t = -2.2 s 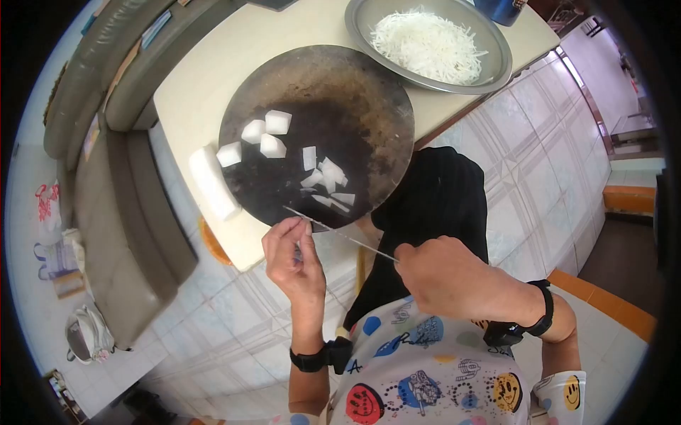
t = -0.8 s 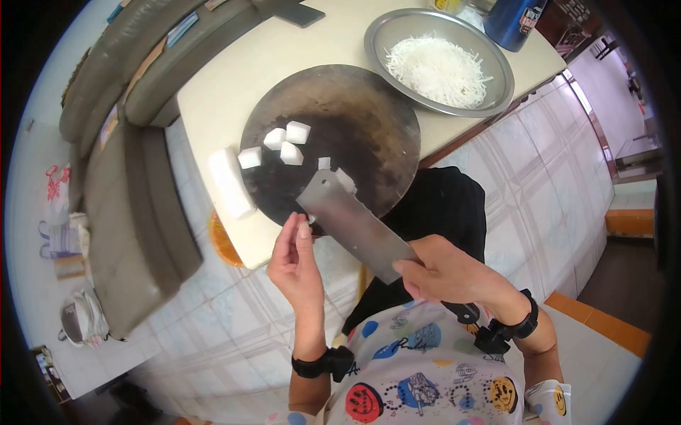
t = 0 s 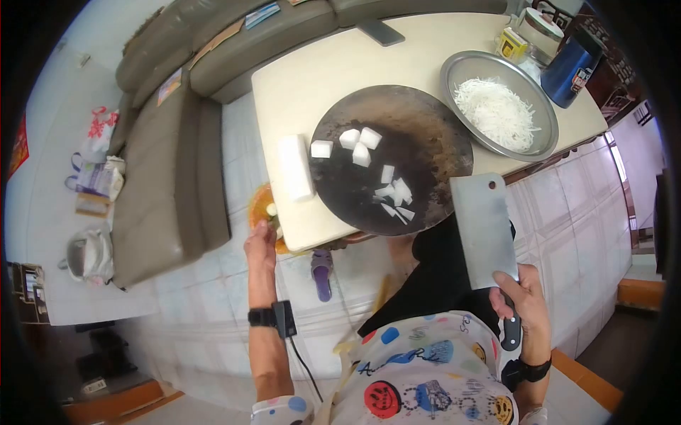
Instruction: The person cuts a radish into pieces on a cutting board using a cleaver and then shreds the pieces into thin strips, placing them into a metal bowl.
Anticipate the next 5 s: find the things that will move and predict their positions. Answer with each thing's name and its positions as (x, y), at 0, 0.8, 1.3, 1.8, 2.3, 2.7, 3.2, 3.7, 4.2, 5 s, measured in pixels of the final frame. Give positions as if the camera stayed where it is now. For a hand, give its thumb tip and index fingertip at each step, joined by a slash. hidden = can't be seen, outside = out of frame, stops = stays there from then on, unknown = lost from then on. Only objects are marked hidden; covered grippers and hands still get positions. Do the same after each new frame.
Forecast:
steel cleaver with black handle: (487, 242) (495, 251) (523, 268) (548, 284) (570, 300) (598, 317) (586, 323) (547, 303) (520, 294) (442, 259)
right hand: (498, 273)/(494, 290) (500, 294)/(499, 313) unknown

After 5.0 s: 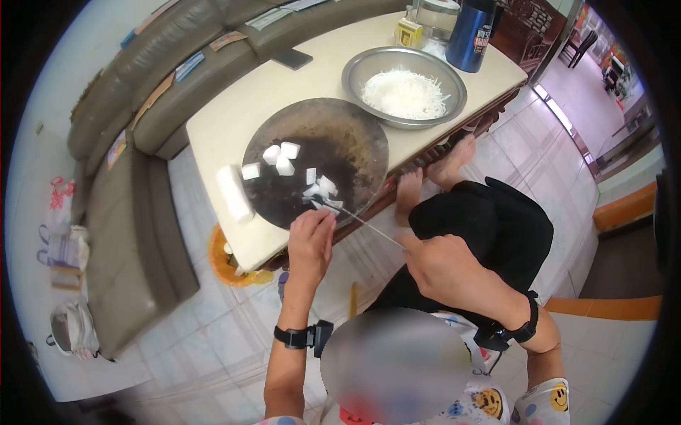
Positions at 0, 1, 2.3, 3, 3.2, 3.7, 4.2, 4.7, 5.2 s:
steel cleaver with black handle: (372, 227) (355, 232) (346, 212) (330, 196) (333, 189) (352, 207) (346, 216) (340, 219) (418, 152)
left hand: (331, 225)/(331, 216) (327, 240)/(326, 230) (341, 229)/(335, 221) (336, 221)/(335, 212) (325, 220)/(323, 208) (324, 217)/(321, 205) (321, 225)/(320, 215) (320, 223)/(318, 218) (311, 217)/(313, 206)
right hand: (414, 262)/(414, 254) (405, 256)/(398, 234) (397, 238)/(394, 224) (375, 224)/(371, 214) (377, 216)/(376, 207) (388, 226)/(392, 219) (386, 238)/(391, 230) (383, 251)/(385, 245) (446, 180)/(443, 190)

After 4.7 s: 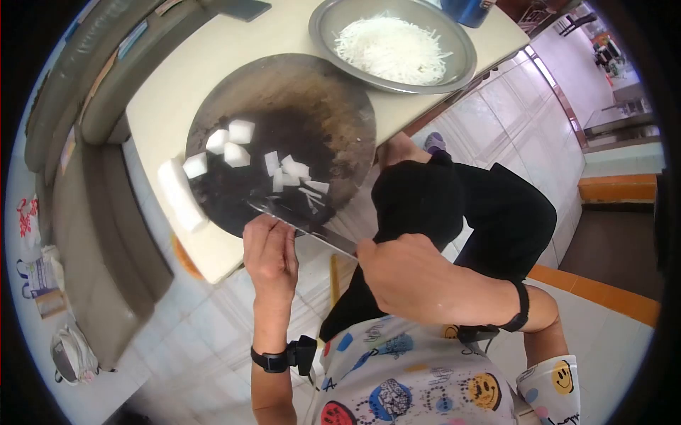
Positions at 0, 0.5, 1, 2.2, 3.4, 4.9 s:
steel cleaver with black handle: (317, 233) (439, 159) (505, 132) (517, 152) (365, 232) (330, 233)
left hand: (290, 230)/(287, 226) (278, 229)/(279, 214) (266, 207)/(268, 193) (389, 254)/(370, 204) (280, 242)/(286, 222) (290, 230)/(287, 220)
right hand: (375, 275)/(378, 266) (475, 206)/(466, 215) (506, 165)/(495, 162) (518, 178)/(510, 188) (409, 275)/(418, 269) (395, 282)/(392, 269)

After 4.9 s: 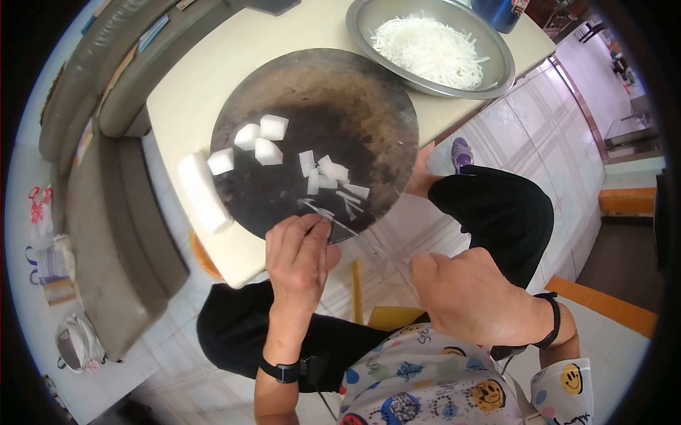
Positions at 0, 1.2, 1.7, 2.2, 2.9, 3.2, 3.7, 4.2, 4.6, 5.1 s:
steel cleaver with black handle: (370, 242) (349, 243) (383, 241) (434, 209) (441, 181) (441, 181) (437, 190) (430, 219) (432, 212) (442, 210)
left hand: (324, 236)/(323, 226) (314, 237)/(314, 232) (303, 223)/(301, 215) (321, 223)/(319, 212) (312, 223)/(313, 214) (275, 214)/(274, 199) (350, 219)/(358, 201) (346, 227)/(351, 210) (343, 229)/(352, 211) (346, 221)/(357, 197)
right hand: (436, 297)/(435, 283) (412, 299)/(412, 282) (427, 285)/(443, 281) (472, 241)/(473, 257) (474, 214)/(465, 225) (476, 213)/(468, 225) (470, 229)/(466, 234) (467, 260)/(477, 259) (467, 256)/(481, 258) (476, 253)/(489, 256)

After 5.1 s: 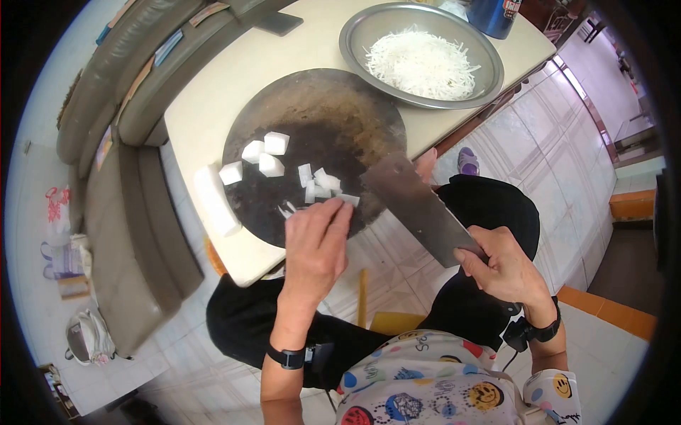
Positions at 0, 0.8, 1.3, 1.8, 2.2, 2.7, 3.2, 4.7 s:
steel cleaver with black handle: (426, 216) (399, 235) (385, 248) (369, 235) (375, 248) (371, 239) (357, 242) (358, 208)
thin white radish slice: (349, 200) (340, 227) (342, 226) hidden hidden hidden hidden hidden
left hand: (337, 226)/(344, 205) (342, 249)/(344, 231) (339, 254)/(339, 246) (341, 255)/(342, 243) (341, 257)/(340, 246) (341, 253)/(344, 235) (340, 256)/(342, 243) (282, 211)/(281, 187)
right hand: (459, 257)/(473, 260) (448, 271)/(457, 267) (453, 284)/(448, 265) (436, 280)/(431, 261) (444, 290)/(442, 272) (438, 282)/(431, 260) (428, 286)/(421, 265) (400, 234)/(404, 249)

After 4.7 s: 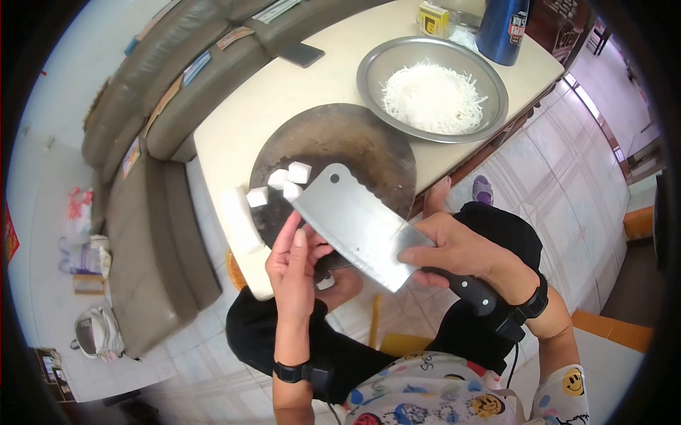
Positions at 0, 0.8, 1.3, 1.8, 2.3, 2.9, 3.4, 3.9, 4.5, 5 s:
steel cleaver with black handle: (367, 234) (396, 211) (398, 211) (375, 251) (387, 267) (363, 255) (382, 262) (381, 255) (378, 260) (384, 257)
thin white radish slice: (328, 218) (328, 218) (334, 218) (332, 235) (356, 246) hidden hidden hidden hidden hidden
left hand: (302, 234)/(303, 213) (319, 233)/(314, 220) (329, 236)/(333, 223) (352, 275)/(355, 255) (355, 273)/(353, 262) (355, 272)/(353, 265) (349, 275)/(352, 267) (354, 274)/(354, 264) (346, 278)/(352, 263) (346, 265)/(349, 248)
right hand: (402, 258)/(407, 271) (422, 236)/(421, 249) (427, 239)/(427, 250) (434, 284)/(434, 272) (450, 303)/(445, 279) (422, 297)/(421, 283) (445, 302)/(442, 281) (446, 294)/(442, 275) (447, 287)/(443, 269) (446, 287)/(446, 271)

